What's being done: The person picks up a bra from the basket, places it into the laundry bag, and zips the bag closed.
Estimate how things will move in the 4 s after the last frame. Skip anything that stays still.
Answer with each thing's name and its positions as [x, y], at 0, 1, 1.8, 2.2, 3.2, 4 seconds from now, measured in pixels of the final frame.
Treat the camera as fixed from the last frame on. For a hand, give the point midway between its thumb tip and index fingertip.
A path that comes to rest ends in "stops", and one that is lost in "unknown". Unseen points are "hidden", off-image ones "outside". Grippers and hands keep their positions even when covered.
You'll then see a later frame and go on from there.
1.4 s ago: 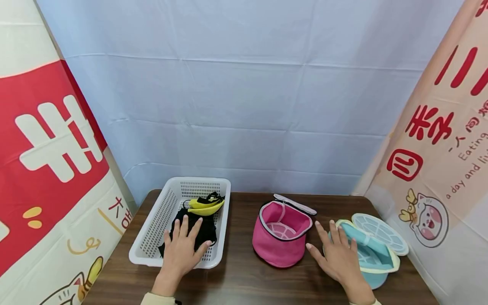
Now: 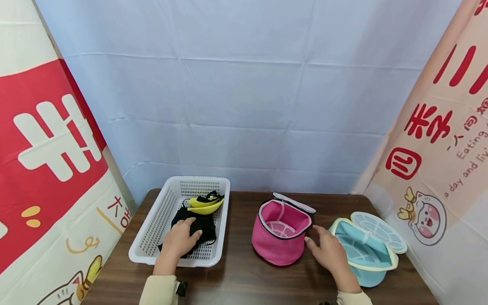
left hand: [203, 224] [204, 208] [208, 202] [208, 202] [206, 205] [205, 208]
right hand: [316, 231] [314, 225] [312, 224] stops

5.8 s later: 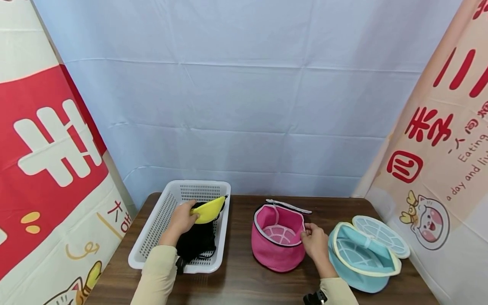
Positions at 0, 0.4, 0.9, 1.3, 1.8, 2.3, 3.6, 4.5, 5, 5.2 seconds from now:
yellow bra with black straps: [208, 211] [211, 209] [215, 207] [219, 204] [229, 203] [238, 205] [270, 213] [278, 218] stops
left hand: [203, 208] [206, 207] [211, 206] [214, 204] [223, 206] [232, 206] [262, 211] [269, 214] [269, 216] [272, 218]

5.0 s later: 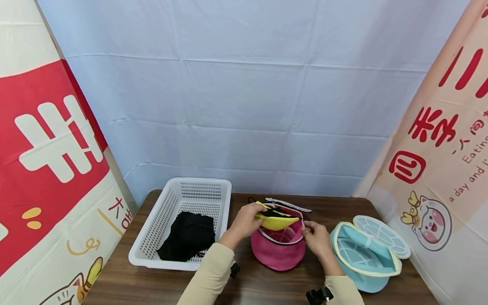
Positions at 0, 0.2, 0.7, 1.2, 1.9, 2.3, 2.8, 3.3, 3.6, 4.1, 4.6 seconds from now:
yellow bra with black straps: [277, 219] [278, 219] [280, 220] [281, 223] [278, 223] [279, 225] [287, 229] [281, 228] [281, 228] [285, 234] [284, 236]
left hand: [270, 215] [273, 216] [284, 225] [290, 231] [292, 244] [292, 245] [291, 241] [291, 243] [289, 246] [292, 241] [282, 225]

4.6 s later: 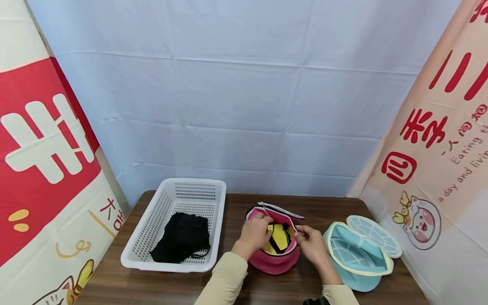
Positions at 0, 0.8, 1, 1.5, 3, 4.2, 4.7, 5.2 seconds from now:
left hand: [277, 225] [257, 228] stops
right hand: [300, 230] [300, 230] [301, 231] [301, 233] [311, 214] [309, 217] [304, 215] [305, 215]

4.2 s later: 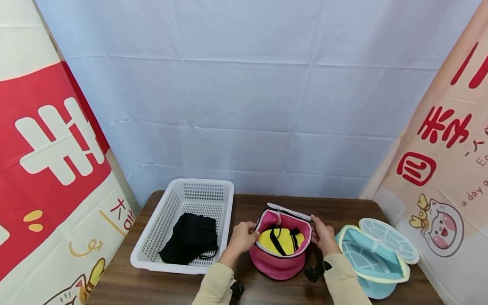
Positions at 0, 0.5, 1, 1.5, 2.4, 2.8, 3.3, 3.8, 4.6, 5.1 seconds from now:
right hand: [319, 220] [314, 218] [315, 217] [319, 211] [322, 208] [322, 207] [321, 209] [325, 212] [323, 214] [318, 215]

